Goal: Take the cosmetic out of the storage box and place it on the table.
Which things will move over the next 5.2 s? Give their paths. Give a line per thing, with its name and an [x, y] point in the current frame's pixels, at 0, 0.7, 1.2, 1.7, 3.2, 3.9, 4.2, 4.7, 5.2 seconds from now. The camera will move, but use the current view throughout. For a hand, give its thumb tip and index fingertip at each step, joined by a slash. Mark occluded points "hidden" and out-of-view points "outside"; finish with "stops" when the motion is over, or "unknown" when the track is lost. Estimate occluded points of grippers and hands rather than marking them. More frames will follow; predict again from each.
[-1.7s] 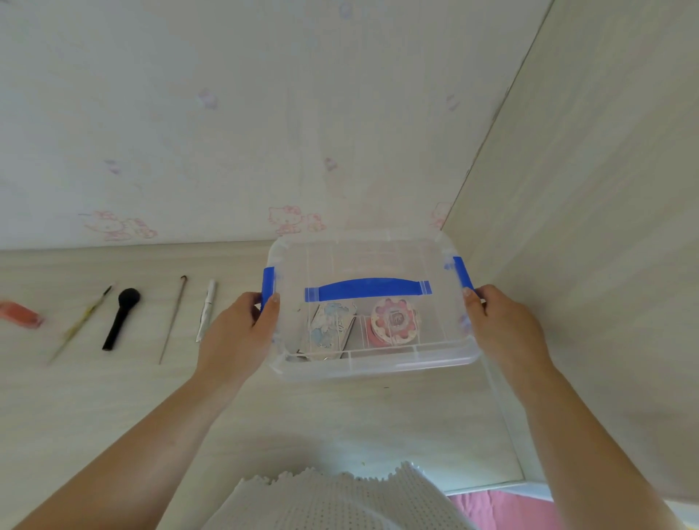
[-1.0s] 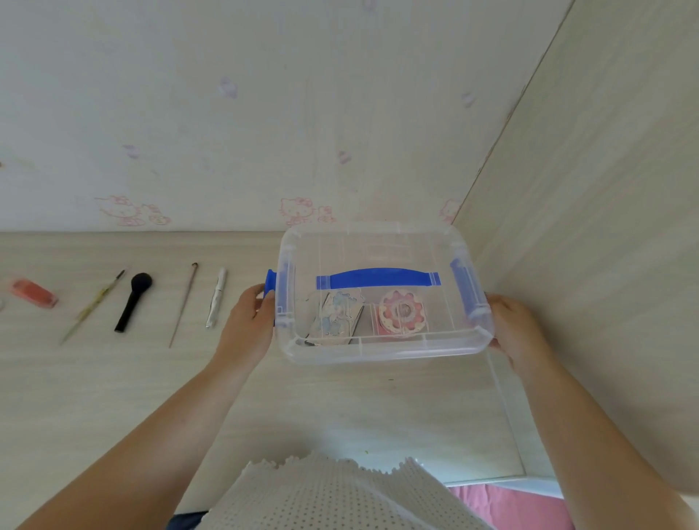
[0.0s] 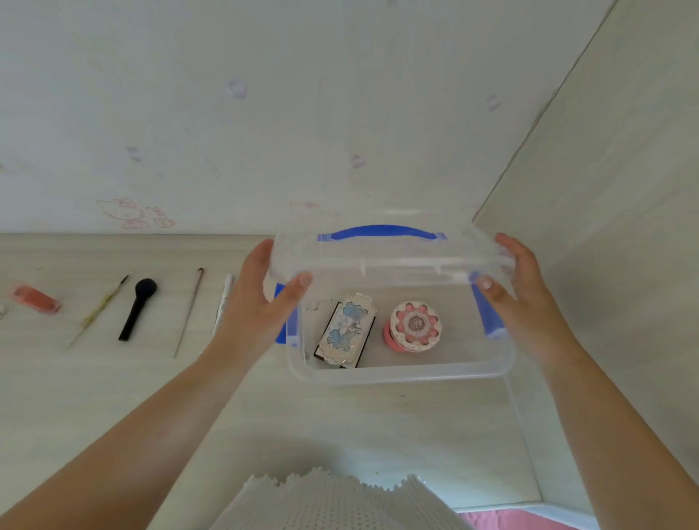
clear lid with blue handle: [390, 246] [377, 233] stops
ornate blue and silver rectangular compact: [347, 329] [347, 329] [347, 329] [347, 329] [363, 290] [175, 314] outside outside outside
round pink and white cake-shaped compact: [415, 326] [415, 326] [415, 326] [415, 326] [416, 285] [275, 289] [111, 328] [19, 405] [17, 390]
left hand: [310, 274]/[291, 239] [307, 200]/[295, 212] [313, 220]/[290, 215] [379, 286]/[368, 255] [378, 306]/[367, 243] [207, 308]/[171, 245] [18, 348]/outside outside outside
right hand: [465, 277]/[493, 232] [445, 210]/[465, 202] [434, 215]/[455, 205] [415, 277]/[408, 248] [406, 288]/[421, 270] [262, 288]/[280, 270] [92, 330]/[134, 307] outside/[47, 388] [3, 390]/[47, 372]

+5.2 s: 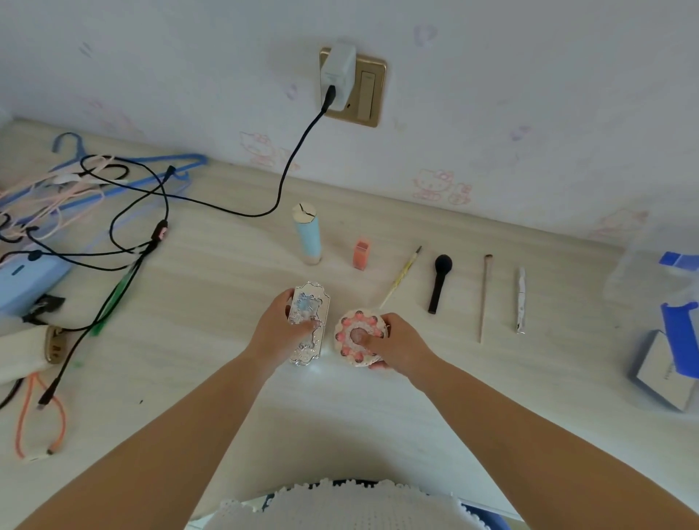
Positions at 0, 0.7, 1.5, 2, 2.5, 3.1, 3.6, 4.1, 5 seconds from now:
white palette with black edges: [667, 372] [667, 372] [667, 372] [667, 372] [667, 372] [683, 375] [691, 369] outside [568, 332]
round pink blush pot: outside outside outside outside outside outside outside outside [669, 328]
left hand: [315, 326]/[307, 294] [323, 324]/[296, 295] [396, 289]/[398, 269] outside outside [695, 384]/[644, 324] [687, 385]/[662, 327] outside [550, 324]/[531, 306]
right hand: [353, 335]/[367, 325] [359, 332]/[374, 315] [441, 297]/[452, 277] outside outside outside outside outside [677, 332]/[667, 298]

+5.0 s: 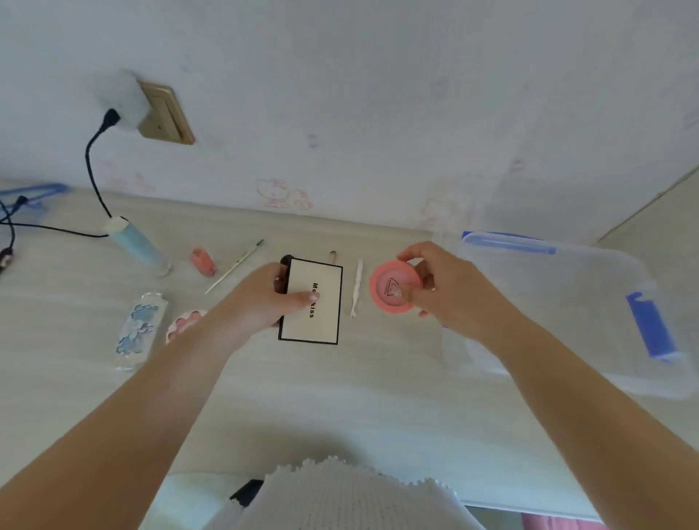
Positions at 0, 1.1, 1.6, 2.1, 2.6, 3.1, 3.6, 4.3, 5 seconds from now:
clear lid with blue handle: [508, 232] [508, 232] [508, 232] [508, 232] [508, 232] [508, 232] [508, 236] [564, 234] [553, 310]
white palette with black edges: [311, 301] [266, 360] [270, 359] stops
round pink blush pot: [394, 287] [323, 361] stops
left hand: [317, 299]/[307, 285] [281, 360]/[256, 344] [282, 357]/[252, 338] [308, 304]/[301, 291] [440, 248]/[434, 235] [487, 229]/[444, 194] [486, 225]/[431, 195] [535, 260]/[513, 211] [513, 378]/[496, 347]
right hand: [401, 290]/[394, 263] [329, 365]/[332, 344] [334, 362]/[337, 341] [340, 326]/[337, 317] [500, 261]/[500, 254] [605, 243]/[617, 219] [580, 230]/[614, 207] [644, 264]/[692, 233] [621, 394]/[669, 359]

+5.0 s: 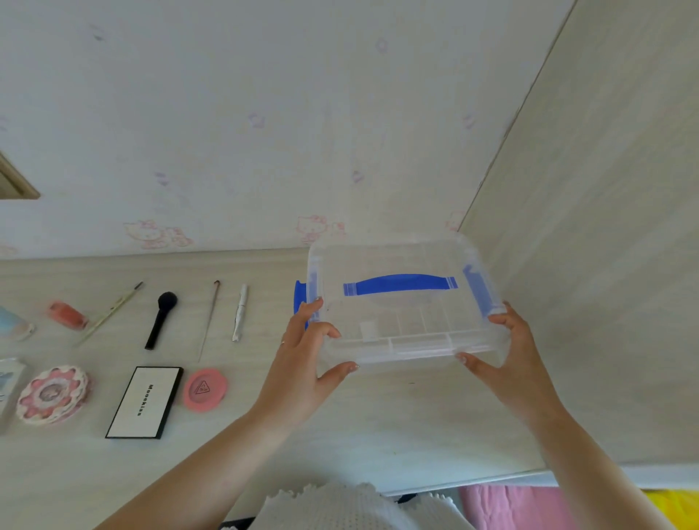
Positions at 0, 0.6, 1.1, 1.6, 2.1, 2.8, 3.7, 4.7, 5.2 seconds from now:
clear plastic storage box: [399, 317] [399, 317] [399, 317] [398, 314] [382, 283] hidden hidden hidden hidden
clear lid with blue handle: [402, 295] [402, 293] [402, 294] [402, 292] [382, 245] hidden hidden hidden hidden
left hand: [355, 362]/[338, 337] [336, 305]/[288, 306] [330, 310]/[333, 299] [330, 304]/[327, 284] [279, 249]/[272, 238] unknown
right hand: [457, 357]/[484, 317] [474, 297]/[471, 305] [484, 297]/[490, 286] [486, 293]/[492, 282] [481, 255]/[481, 240] unknown

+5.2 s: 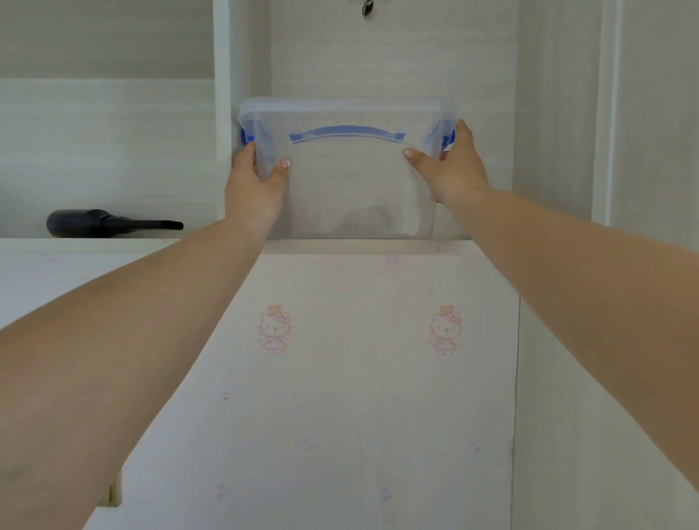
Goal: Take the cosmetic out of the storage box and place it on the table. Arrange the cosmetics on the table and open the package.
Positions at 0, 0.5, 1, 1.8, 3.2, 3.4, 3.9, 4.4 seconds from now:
clear plastic storage box: [347, 173] [348, 173] [354, 187] hidden hidden hidden hidden hidden
clear lid with blue handle: [347, 120] [349, 119] [352, 147] hidden hidden hidden hidden hidden
left hand: [287, 158]/[263, 143] [287, 163]/[272, 150] [227, 327]/[217, 301] outside outside outside outside outside
right hand: [402, 145]/[455, 121] [411, 154]/[459, 135] [376, 290]/[403, 258] outside outside outside outside outside

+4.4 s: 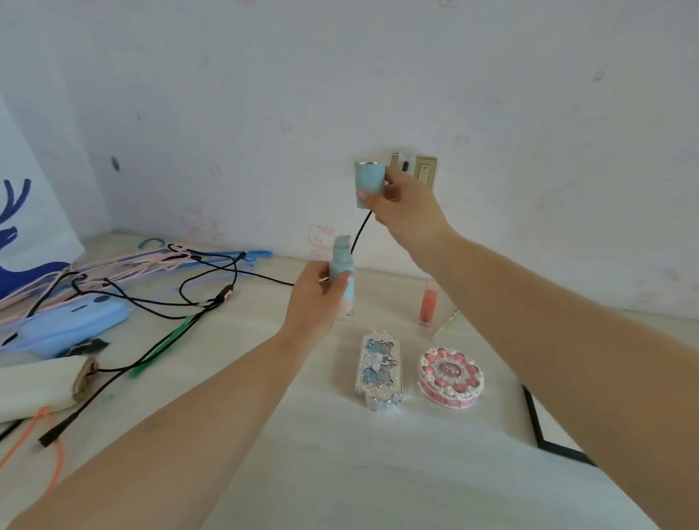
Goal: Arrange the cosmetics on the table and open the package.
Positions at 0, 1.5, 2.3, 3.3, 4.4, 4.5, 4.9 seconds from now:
light blue pump bottle: [343, 278] [335, 290] stops
light blue bottle cap: [369, 184] hidden [366, 299] stops
coral lip gloss tube: [427, 311] [427, 311] [440, 299] [435, 293] [418, 299] [420, 300] [410, 312]
coral lip gloss applicator cap: [431, 293] [431, 293] [466, 290] [463, 286] [490, 281] [484, 284] [437, 298]
left hand: [347, 271]/[339, 268] [421, 298]/[417, 282] [449, 305]/[446, 291] [444, 298]/[446, 287] [421, 308]/[419, 297] [424, 309]/[421, 297] [416, 318]/[410, 316]
right hand: [360, 190]/[360, 178] [422, 277]/[422, 264] [454, 266]/[457, 293] [458, 274]/[458, 288] [483, 291]/[485, 275] [474, 294]/[472, 275] [433, 306]/[433, 294]

